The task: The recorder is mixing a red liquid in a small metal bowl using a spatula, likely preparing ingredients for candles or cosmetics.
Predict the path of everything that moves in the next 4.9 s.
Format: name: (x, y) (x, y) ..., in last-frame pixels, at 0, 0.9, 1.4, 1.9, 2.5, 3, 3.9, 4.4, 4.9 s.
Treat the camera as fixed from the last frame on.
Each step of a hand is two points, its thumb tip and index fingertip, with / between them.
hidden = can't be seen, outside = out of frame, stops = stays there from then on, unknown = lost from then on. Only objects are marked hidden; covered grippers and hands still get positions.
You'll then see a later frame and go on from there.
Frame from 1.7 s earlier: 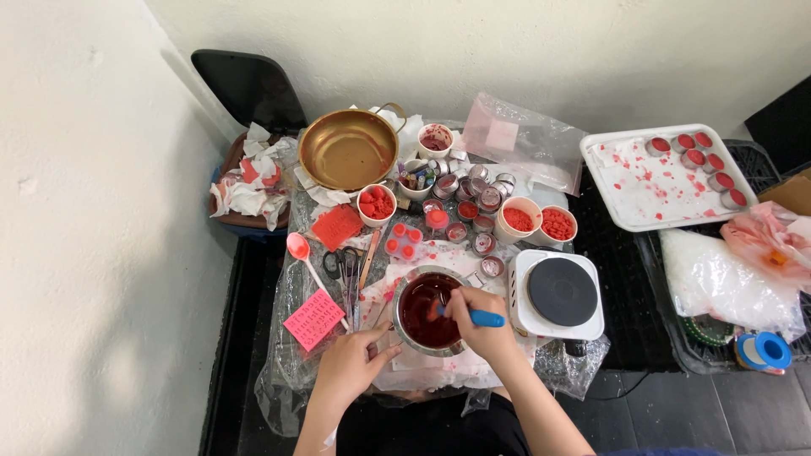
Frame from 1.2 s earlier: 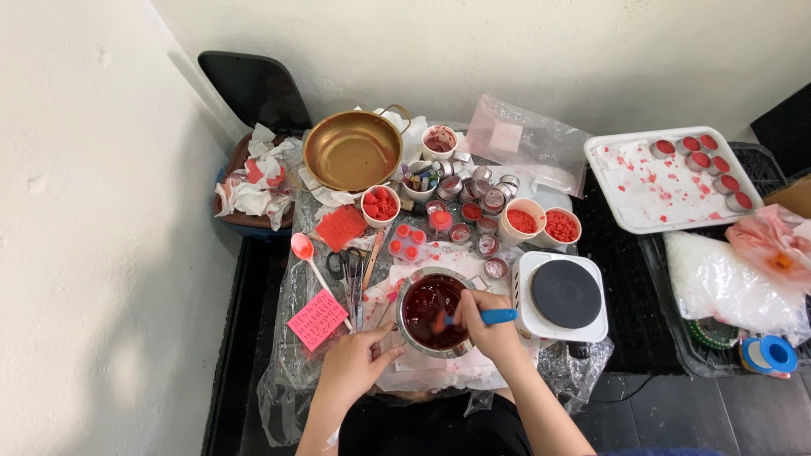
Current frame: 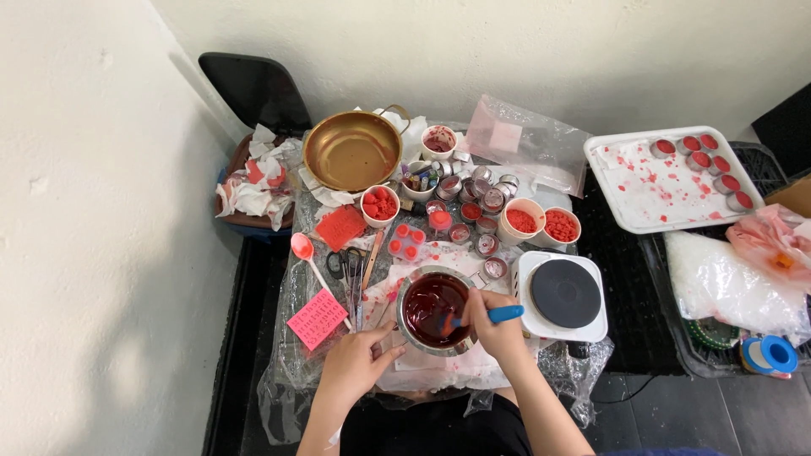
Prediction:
blue silicone spatula: (482, 318) (478, 315) (470, 339) (472, 349) stops
pink tweezers: (359, 299) (359, 299) (360, 293) (361, 286) (422, 323) (428, 325) (429, 313) (435, 313) (434, 318)
left hand: (402, 352)/(392, 323) (403, 352)/(392, 324) (359, 294)/(348, 289) (367, 293)/(363, 281) (432, 329)/(423, 311) (435, 325)/(425, 323) (430, 322)/(428, 314) (434, 324)/(435, 316) (438, 325)/(433, 325)
right hand: (472, 290)/(466, 318) (470, 288)/(466, 309) (452, 344)/(471, 333) (488, 337)/(472, 326) (448, 313)/(450, 307) (452, 309)/(451, 305) (455, 303)/(451, 301) (457, 308)/(453, 309) (458, 310)/(455, 313)

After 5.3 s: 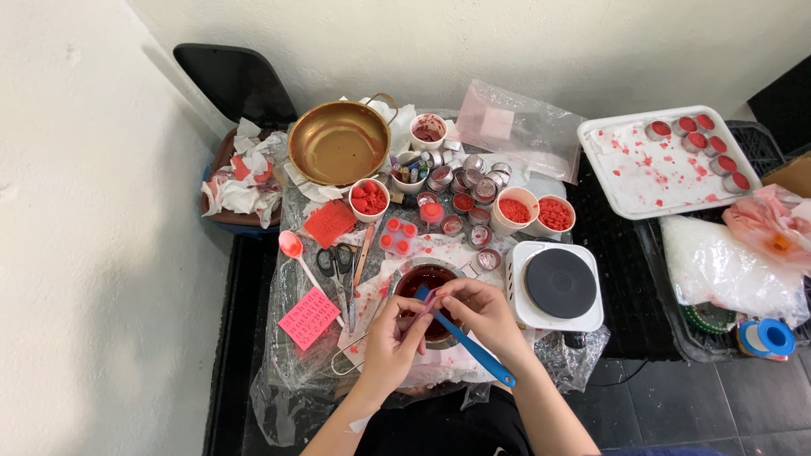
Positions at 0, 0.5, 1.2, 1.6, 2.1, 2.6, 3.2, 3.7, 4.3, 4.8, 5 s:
right hand: (446, 300)/(440, 296) (447, 303)/(442, 303) (445, 300)/(444, 297) (443, 300)/(443, 291) (441, 300)/(445, 299) (443, 303)/(438, 291) (442, 308)/(435, 307) (443, 311)/(437, 309) (443, 311)/(438, 310) (455, 285)/(450, 283) (444, 297)/(447, 295)

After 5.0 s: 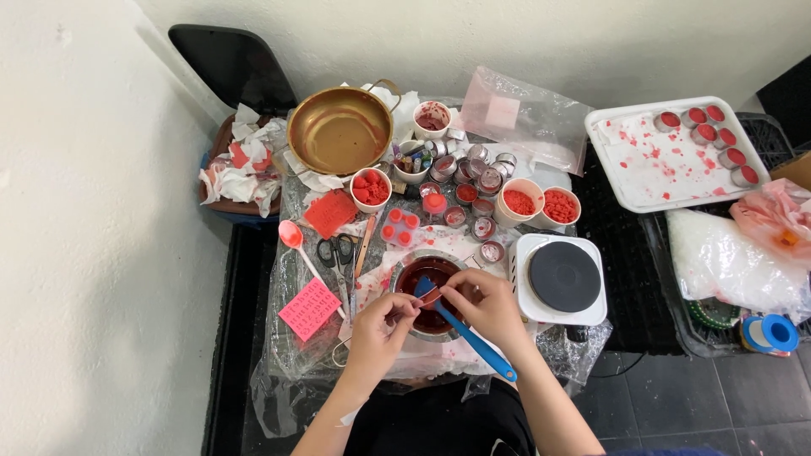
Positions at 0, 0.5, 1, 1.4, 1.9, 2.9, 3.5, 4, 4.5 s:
blue silicone spatula: (465, 332) (465, 332) (465, 332) (465, 332) (465, 332) (465, 332) (465, 319) (484, 320) (467, 317)
pink tweezers: (422, 300) (420, 304) (359, 296) (345, 288) stops
left hand: (414, 316)/(411, 313) (412, 314)/(409, 310) (373, 296)/(364, 291) (353, 293)/(352, 280) (486, 378)/(468, 274) (429, 274)/(427, 223) (406, 335)/(395, 323) (404, 338)/(399, 320) (370, 316)/(344, 294)
right hand: (445, 291)/(448, 289) (444, 304)/(442, 295) (455, 291)/(453, 283) (449, 298)/(450, 288) (506, 233)/(425, 215) (494, 258)/(422, 249) (474, 328)/(476, 331) (505, 298)/(499, 327) (483, 302)/(481, 321)

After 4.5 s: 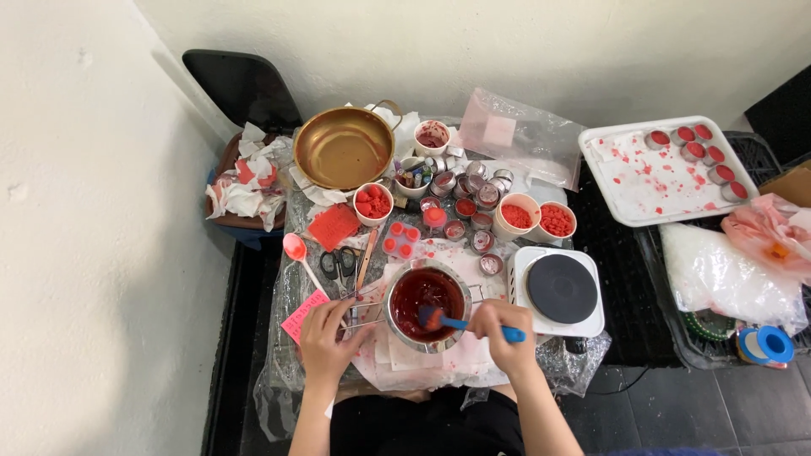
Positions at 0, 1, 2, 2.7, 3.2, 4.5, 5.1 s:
blue silicone spatula: (469, 326) (463, 316) (481, 310) (480, 317) (477, 318) (477, 314) (482, 307)
right hand: (485, 311)/(483, 330) (470, 297)/(470, 319) (499, 290)/(488, 316) (494, 287)/(487, 317) (487, 284)/(485, 318) (483, 283)/(485, 314) (497, 270)/(489, 307)

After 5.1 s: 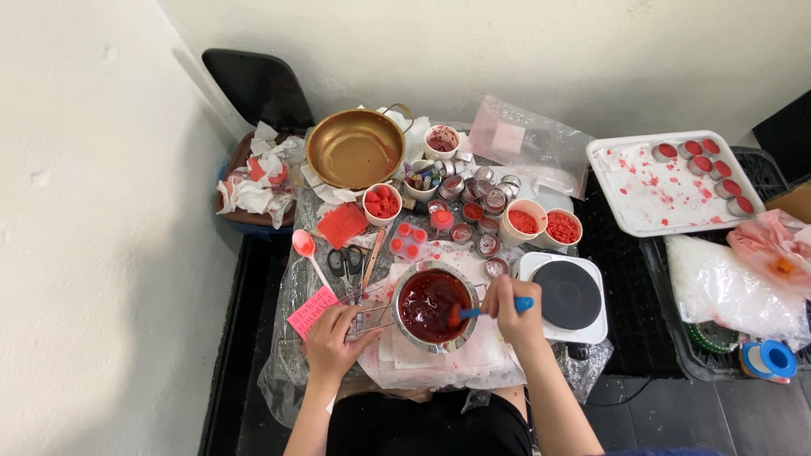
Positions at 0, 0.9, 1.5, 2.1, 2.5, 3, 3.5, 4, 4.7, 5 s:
blue silicone spatula: (488, 310) (478, 310) (475, 314) (471, 311) (474, 306) (478, 310) (495, 313) stops
left hand: (383, 330)/(359, 311) (384, 328)/(358, 309) (384, 329)/(357, 311) (383, 327)/(357, 311) (382, 322)/(354, 310) (378, 314)/(358, 293) (439, 313)/(431, 291) (436, 300)/(425, 304) (430, 314)/(433, 297) (433, 320)/(435, 307)
right hand: (503, 274)/(495, 310) (491, 278)/(482, 309) (491, 281)/(485, 316) (481, 289)/(480, 316) (486, 304)/(488, 280) (525, 333)/(509, 340) (466, 276)/(465, 297) (469, 278)/(452, 290) (463, 279)/(446, 285) (458, 279)/(441, 282)

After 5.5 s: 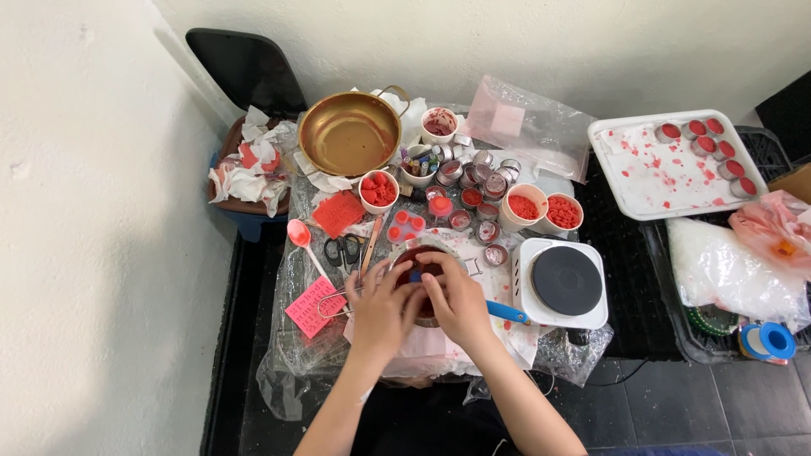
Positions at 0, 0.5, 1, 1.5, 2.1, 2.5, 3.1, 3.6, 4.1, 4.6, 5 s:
left hand: (422, 301)/(416, 282) (361, 266)/(349, 267) (350, 257)/(344, 258) (406, 315)/(409, 306) (472, 367)/(466, 360) (473, 370)/(473, 352) (478, 354)/(467, 336) (487, 351)/(471, 329) stops
right hand: (426, 276)/(425, 259) (430, 293)/(428, 277) (440, 325)/(438, 311) (453, 338)/(435, 342) (499, 338)/(487, 338) (495, 339)/(487, 344) (497, 339)/(503, 327) (495, 337)/(500, 329) stops

